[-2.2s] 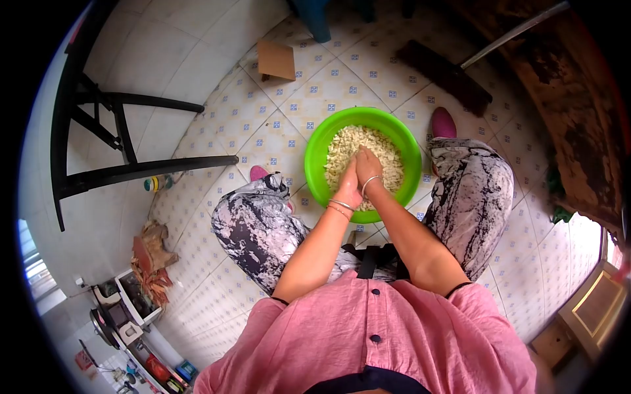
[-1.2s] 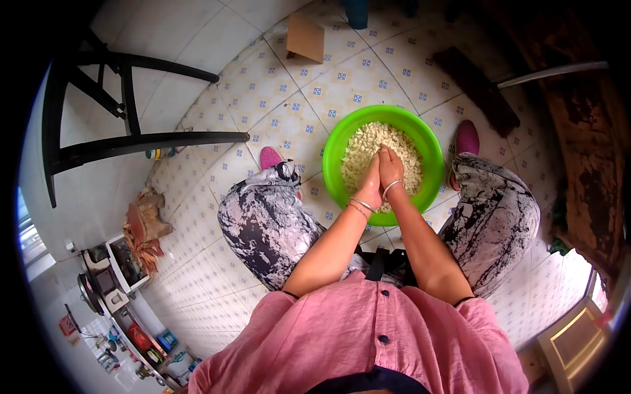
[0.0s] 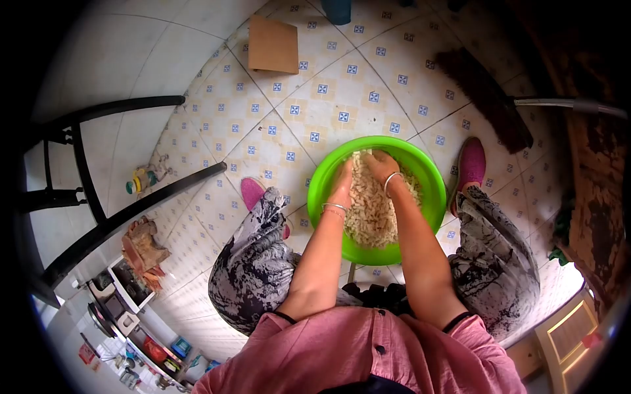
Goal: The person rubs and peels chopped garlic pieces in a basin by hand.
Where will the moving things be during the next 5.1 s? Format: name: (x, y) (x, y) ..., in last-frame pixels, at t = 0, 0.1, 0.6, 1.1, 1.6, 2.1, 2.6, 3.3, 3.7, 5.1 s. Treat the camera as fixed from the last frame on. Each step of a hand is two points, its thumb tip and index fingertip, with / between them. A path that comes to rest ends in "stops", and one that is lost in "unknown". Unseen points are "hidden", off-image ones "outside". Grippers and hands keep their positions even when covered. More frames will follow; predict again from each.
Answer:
chopped garlic pieces: (367, 192) (367, 192) (370, 195) (382, 205) (381, 201) (383, 203) (382, 202) (375, 206) (374, 207) (374, 200)
left hand: (349, 157)/(350, 159) (352, 157)/(354, 159) (353, 175)/(365, 171) (352, 190)/(366, 185) (361, 196)/(372, 194) (369, 197)/(382, 192) (370, 192)/(385, 193) (362, 194)/(365, 189) (360, 195)/(364, 192) (354, 192)/(366, 189)
right hand: (365, 154)/(372, 153) (367, 157)/(374, 155) (370, 176)/(367, 165) (362, 210)/(364, 195) (373, 207)/(370, 198) (385, 191)/(380, 184) (379, 196)/(378, 185) (375, 200)/(379, 189) (369, 206)/(371, 192) (374, 195)/(366, 191)

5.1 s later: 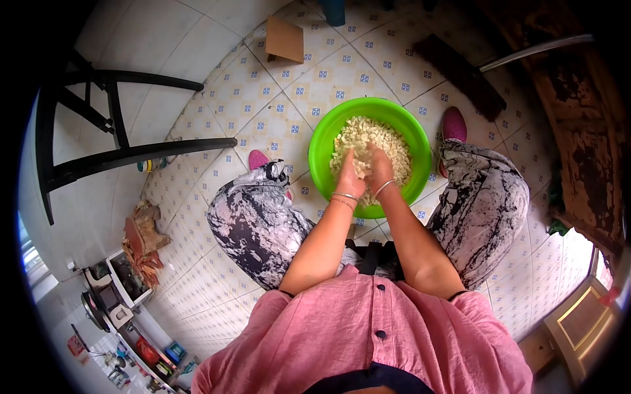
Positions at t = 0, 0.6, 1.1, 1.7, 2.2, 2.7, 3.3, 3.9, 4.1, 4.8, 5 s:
left hand: (347, 150)/(359, 150) (348, 147)/(362, 150) (337, 163)/(333, 162) (343, 159)/(351, 161) (346, 155)/(356, 156) (344, 152)/(346, 152) (350, 175)/(351, 177) (356, 163)/(372, 162) (354, 160)/(372, 158) (355, 158)/(374, 162) (350, 157)/(365, 159)
right hand: (366, 151)/(358, 151) (358, 153)/(363, 143) (402, 155)/(401, 154) (392, 148)/(387, 160) (377, 150)/(374, 154) (378, 148)/(380, 141) (397, 168)/(391, 168) (390, 158)/(374, 158) (382, 155)/(376, 154) (372, 153)/(370, 149) (357, 163)/(360, 155)

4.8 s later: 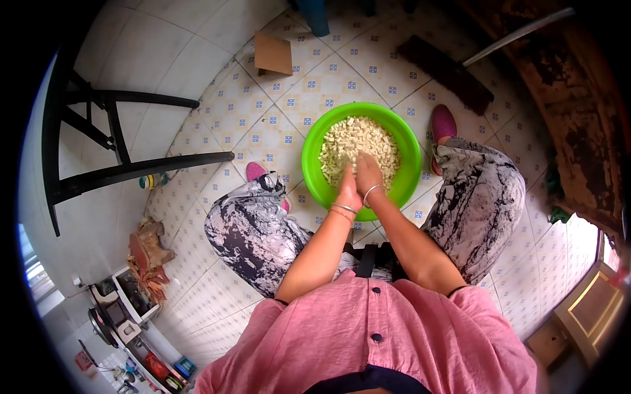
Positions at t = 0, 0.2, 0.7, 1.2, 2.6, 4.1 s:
left hand: (347, 162)/(367, 165) (342, 162)/(358, 163) (343, 161)/(358, 160) (337, 165)/(334, 162) (345, 167)/(360, 163) (341, 156)/(356, 158)
right hand: (364, 157)/(362, 153) (348, 167)/(352, 159) (349, 165)/(349, 160) (386, 142)/(388, 137) (368, 152)/(366, 150) (352, 158)/(353, 153)

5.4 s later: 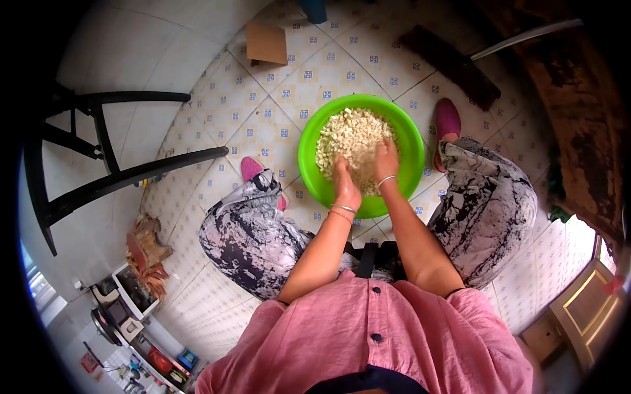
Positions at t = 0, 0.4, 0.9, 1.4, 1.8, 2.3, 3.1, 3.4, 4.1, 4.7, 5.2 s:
left hand: (339, 159)/(343, 156) (348, 187)/(352, 186) (350, 173)/(366, 167) (340, 158)/(357, 154) (355, 158)/(369, 156) (354, 152)/(366, 154) (351, 155)/(367, 157) (347, 153)/(359, 157) (354, 157)/(370, 157) (340, 140)/(329, 133) (343, 138)/(353, 139)
right hand: (382, 143)/(385, 138) (395, 162)/(398, 163) (380, 159)/(367, 158) (366, 154)/(362, 151) (361, 153)/(364, 141) (351, 163)/(352, 156) (363, 154)/(360, 151) (355, 160)/(354, 153) (365, 147)/(361, 146) (393, 118)/(390, 118) (355, 145)/(353, 140)

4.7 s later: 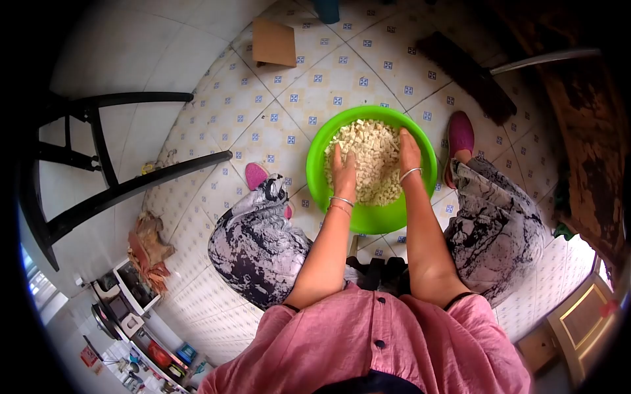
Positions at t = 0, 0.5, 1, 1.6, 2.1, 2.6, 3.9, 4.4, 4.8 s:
left hand: (351, 153)/(339, 143) (354, 151)/(364, 151) (366, 170)/(379, 170) (364, 174)/(377, 172) (370, 175)/(384, 174) (366, 174)/(382, 175) (369, 169)/(363, 161) (364, 171)/(365, 170) (373, 167)/(368, 158)
right hand: (406, 131)/(402, 130) (367, 158)/(363, 152) (374, 172)/(373, 160) (372, 176)/(371, 164) (378, 166)/(376, 158) (376, 165)/(373, 158) (374, 164)/(377, 159) (376, 161)/(375, 157) (381, 142)/(383, 136)

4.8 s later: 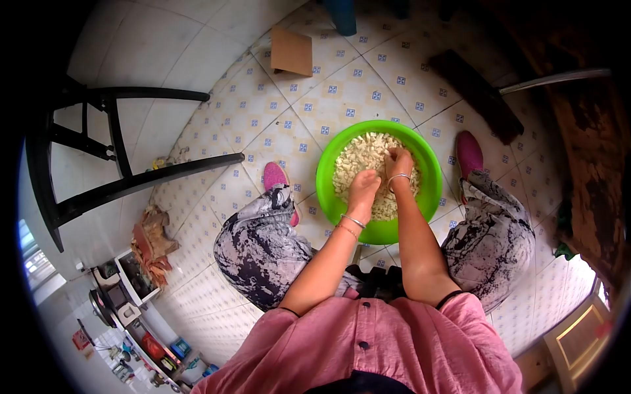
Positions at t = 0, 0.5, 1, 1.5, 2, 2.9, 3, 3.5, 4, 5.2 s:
left hand: (378, 179)/(374, 170) (362, 169)/(365, 172) (347, 161)/(338, 154) (362, 138)/(363, 143) (361, 165)/(374, 168) (368, 178)/(380, 178) (375, 183)/(384, 179) (365, 179)/(379, 180) (362, 175)/(372, 184) (363, 173)/(375, 172)
right hand: (387, 155)/(389, 150) (364, 174)/(366, 168) (398, 142)/(399, 139) (374, 146)/(381, 143) (365, 175)/(371, 161) (374, 189)/(373, 182) (382, 182)/(380, 178) (373, 186)/(374, 177) (367, 189)/(367, 179) (367, 187)/(367, 178)

